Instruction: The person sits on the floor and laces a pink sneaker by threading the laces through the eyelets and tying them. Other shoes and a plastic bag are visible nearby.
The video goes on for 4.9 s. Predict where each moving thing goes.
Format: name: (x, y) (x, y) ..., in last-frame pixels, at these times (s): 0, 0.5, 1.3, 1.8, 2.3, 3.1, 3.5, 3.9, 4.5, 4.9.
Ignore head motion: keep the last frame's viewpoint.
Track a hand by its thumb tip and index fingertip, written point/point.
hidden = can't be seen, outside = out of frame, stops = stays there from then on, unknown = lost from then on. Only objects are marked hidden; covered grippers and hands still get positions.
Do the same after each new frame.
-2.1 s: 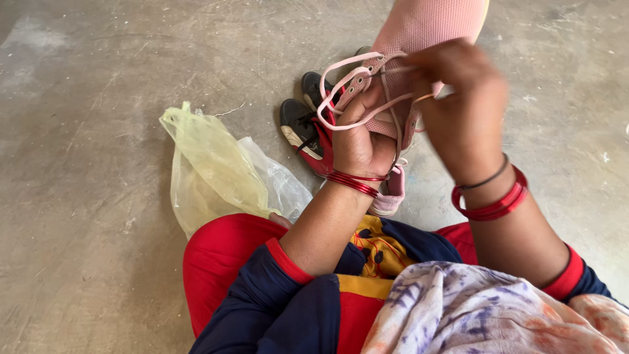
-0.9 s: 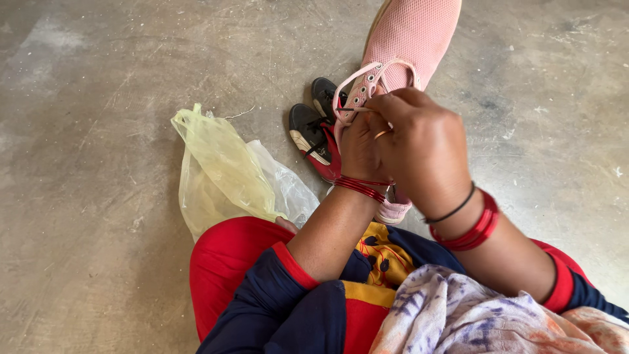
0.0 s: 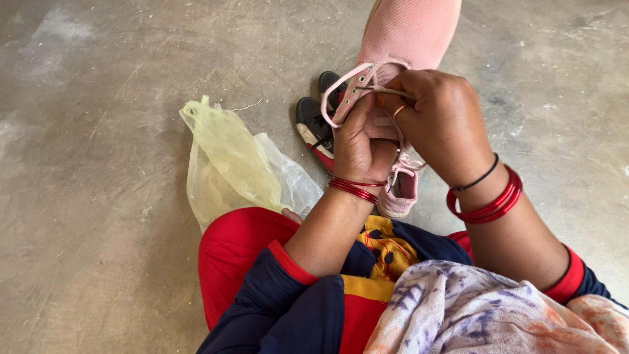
pink mesh sneaker: (401, 59) (394, 74) (409, 66) (412, 76) (411, 65) (414, 67) (416, 68) stops
pink shoelace: (378, 88) (416, 94) (399, 103) (408, 100) (420, 109) (420, 109) (411, 110) (416, 109) stops
left hand: (367, 95)/(372, 77) (365, 85)/(372, 70) (354, 90)/(390, 69) (367, 92)/(394, 72) (365, 87)/(388, 73) (376, 92)/(398, 76) (372, 91)/(393, 73) stops
right hand: (391, 96)/(385, 86) (504, 55)/(504, 55) (409, 92)/(412, 80) (435, 77)/(443, 75) (498, 50)/(484, 39) (491, 53)/(483, 40) (425, 115)/(427, 109) (445, 91)/(453, 94) (447, 96)/(452, 102) (440, 88)/(443, 86)

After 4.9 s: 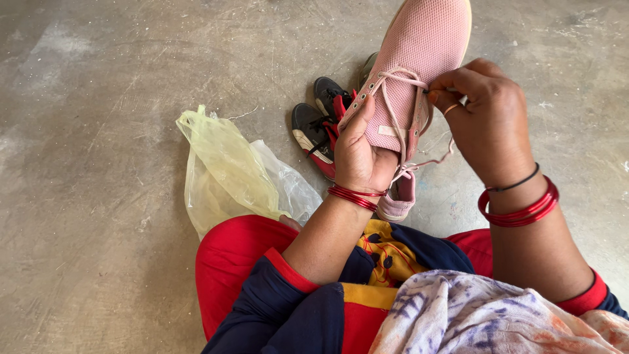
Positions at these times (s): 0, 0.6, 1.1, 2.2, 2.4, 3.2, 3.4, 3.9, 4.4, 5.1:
pink mesh sneaker: (410, 71) (411, 70) (406, 72) (408, 74) (401, 74) (398, 74) (396, 72) (398, 73) (404, 76) (406, 72)
pink shoelace: (411, 113) (410, 110) (406, 108) (401, 108) (397, 108) (407, 109) (403, 102) (398, 106) (400, 110) (404, 88)
left hand: (367, 97)/(385, 82) (369, 96)/(387, 83) (386, 110)/(386, 83) (362, 95)/(387, 81) (355, 94)/(381, 81) (356, 93)/(380, 89) (353, 93)/(369, 75) (357, 93)/(377, 76) (361, 94)/(382, 81) (362, 94)/(390, 87)
right hand: (432, 91)/(434, 88) (430, 95)/(432, 95) (431, 91)/(442, 87) (431, 110)/(421, 95) (417, 102)/(418, 95) (355, 205)/(358, 199) (414, 136)/(417, 128) (418, 104)/(407, 94) (409, 103)/(416, 99) (396, 123)/(396, 113)

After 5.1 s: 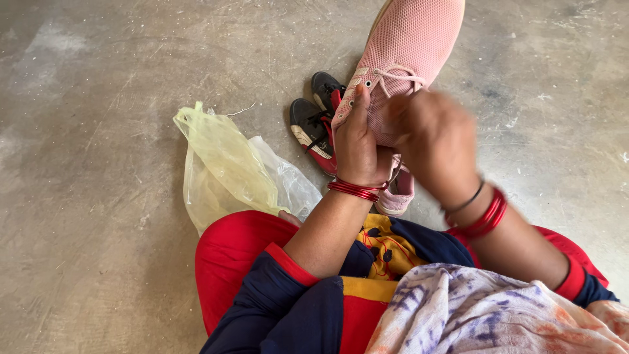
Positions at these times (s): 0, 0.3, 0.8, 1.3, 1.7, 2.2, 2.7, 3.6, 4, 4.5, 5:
pink mesh sneaker: (401, 67) (400, 69) (402, 70) (405, 69) (412, 67) (411, 68) (408, 66) (411, 66) (409, 66) (413, 64) (404, 68)
pink shoelace: (398, 84) (410, 103) (400, 110) (386, 110) (387, 114) (401, 118) (393, 125) (392, 127) (414, 111) (401, 110) (392, 74)
left hand: (357, 91)/(385, 82) (354, 92)/(373, 82) (360, 92)/(384, 79) (359, 92)/(381, 82) (361, 96)/(385, 89) (368, 89)/(394, 96) (359, 89)/(392, 85) (376, 99)/(380, 78) (356, 88)/(380, 69) (357, 94)/(384, 77) (354, 89)/(383, 82)
right hand: (391, 118)/(391, 108) (373, 165)/(375, 171) (413, 105)/(414, 105) (412, 102)/(418, 92) (405, 125)/(398, 109) (350, 196)/(342, 173) (420, 103)/(421, 96) (407, 119)/(409, 116) (488, 68)/(487, 47) (395, 95)/(401, 89) (382, 97)/(385, 91)

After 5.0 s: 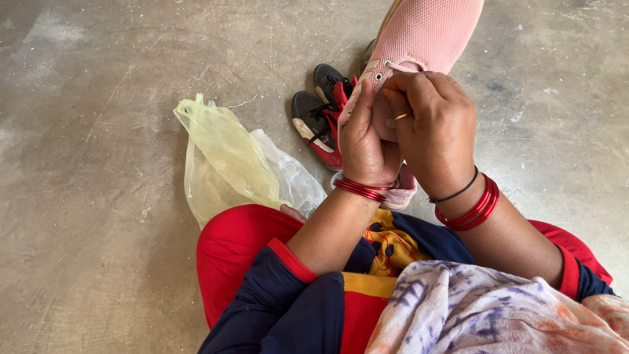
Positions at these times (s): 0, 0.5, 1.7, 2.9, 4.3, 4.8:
pink mesh sneaker: (413, 61) (424, 63) (460, 63) (469, 69) stops
pink shoelace: (401, 67) (402, 99) (445, 96) (451, 80) (427, 92) (432, 106)
left hand: (360, 82)/(390, 76) (352, 94)/(401, 74) (418, 85)/(437, 78) (414, 87)/(427, 88) (412, 86)/(420, 85) (418, 86)/(430, 82)
right hand: (390, 91)/(393, 84) (410, 89)/(411, 80) (446, 92)/(452, 90) (442, 101)/(444, 103) (436, 100)/(435, 95) (440, 94)/(443, 69)

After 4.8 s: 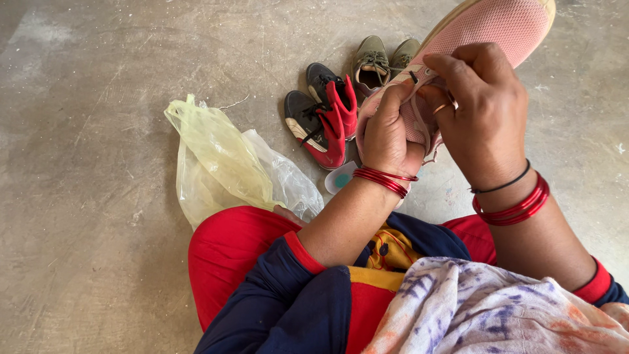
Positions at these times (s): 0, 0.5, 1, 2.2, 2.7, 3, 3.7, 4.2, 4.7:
pink mesh sneaker: (452, 64) (446, 76) (434, 72) (427, 76) (433, 73) (437, 67) (433, 69) (431, 63) (435, 60)
pink shoelace: (421, 103) (422, 109) (429, 93) (422, 92) (426, 102) (415, 105) (429, 77) (419, 87) (420, 80)
left hand: (407, 84)/(419, 80) (412, 95)/(427, 88) (396, 81)/(410, 70) (384, 80)/(398, 70) (390, 81)/(404, 75) (395, 81)/(411, 77) (379, 76)/(393, 69) (397, 89)/(402, 81) (400, 90)/(404, 77)
right hand: (429, 91)/(431, 67) (425, 88)/(430, 83) (527, 33)/(521, 35) (528, 75)/(531, 76) (469, 78)/(484, 52) (417, 78)/(425, 80) (581, 73)/(585, 74) (418, 81)/(428, 71) (445, 70)/(455, 73)

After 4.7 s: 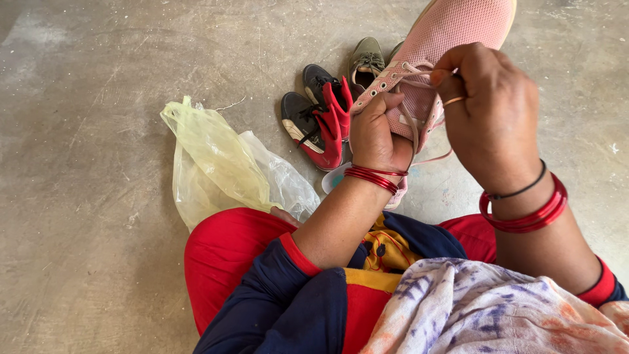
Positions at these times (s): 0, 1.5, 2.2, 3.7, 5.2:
pink mesh sneaker: (430, 65) (419, 69) (422, 66) (419, 58) (403, 61)
pink shoelace: (415, 84) (414, 93) (414, 90) (411, 79) (403, 74)
left hand: (396, 93)/(400, 81) (394, 94)/(393, 72) (398, 95)/(403, 70) (396, 89)/(395, 64) (383, 91)/(389, 81)
right hand: (440, 74)/(449, 78) (445, 98)/(451, 96) (444, 93)/(445, 95) (441, 93)/(446, 90) (404, 126)/(408, 129)

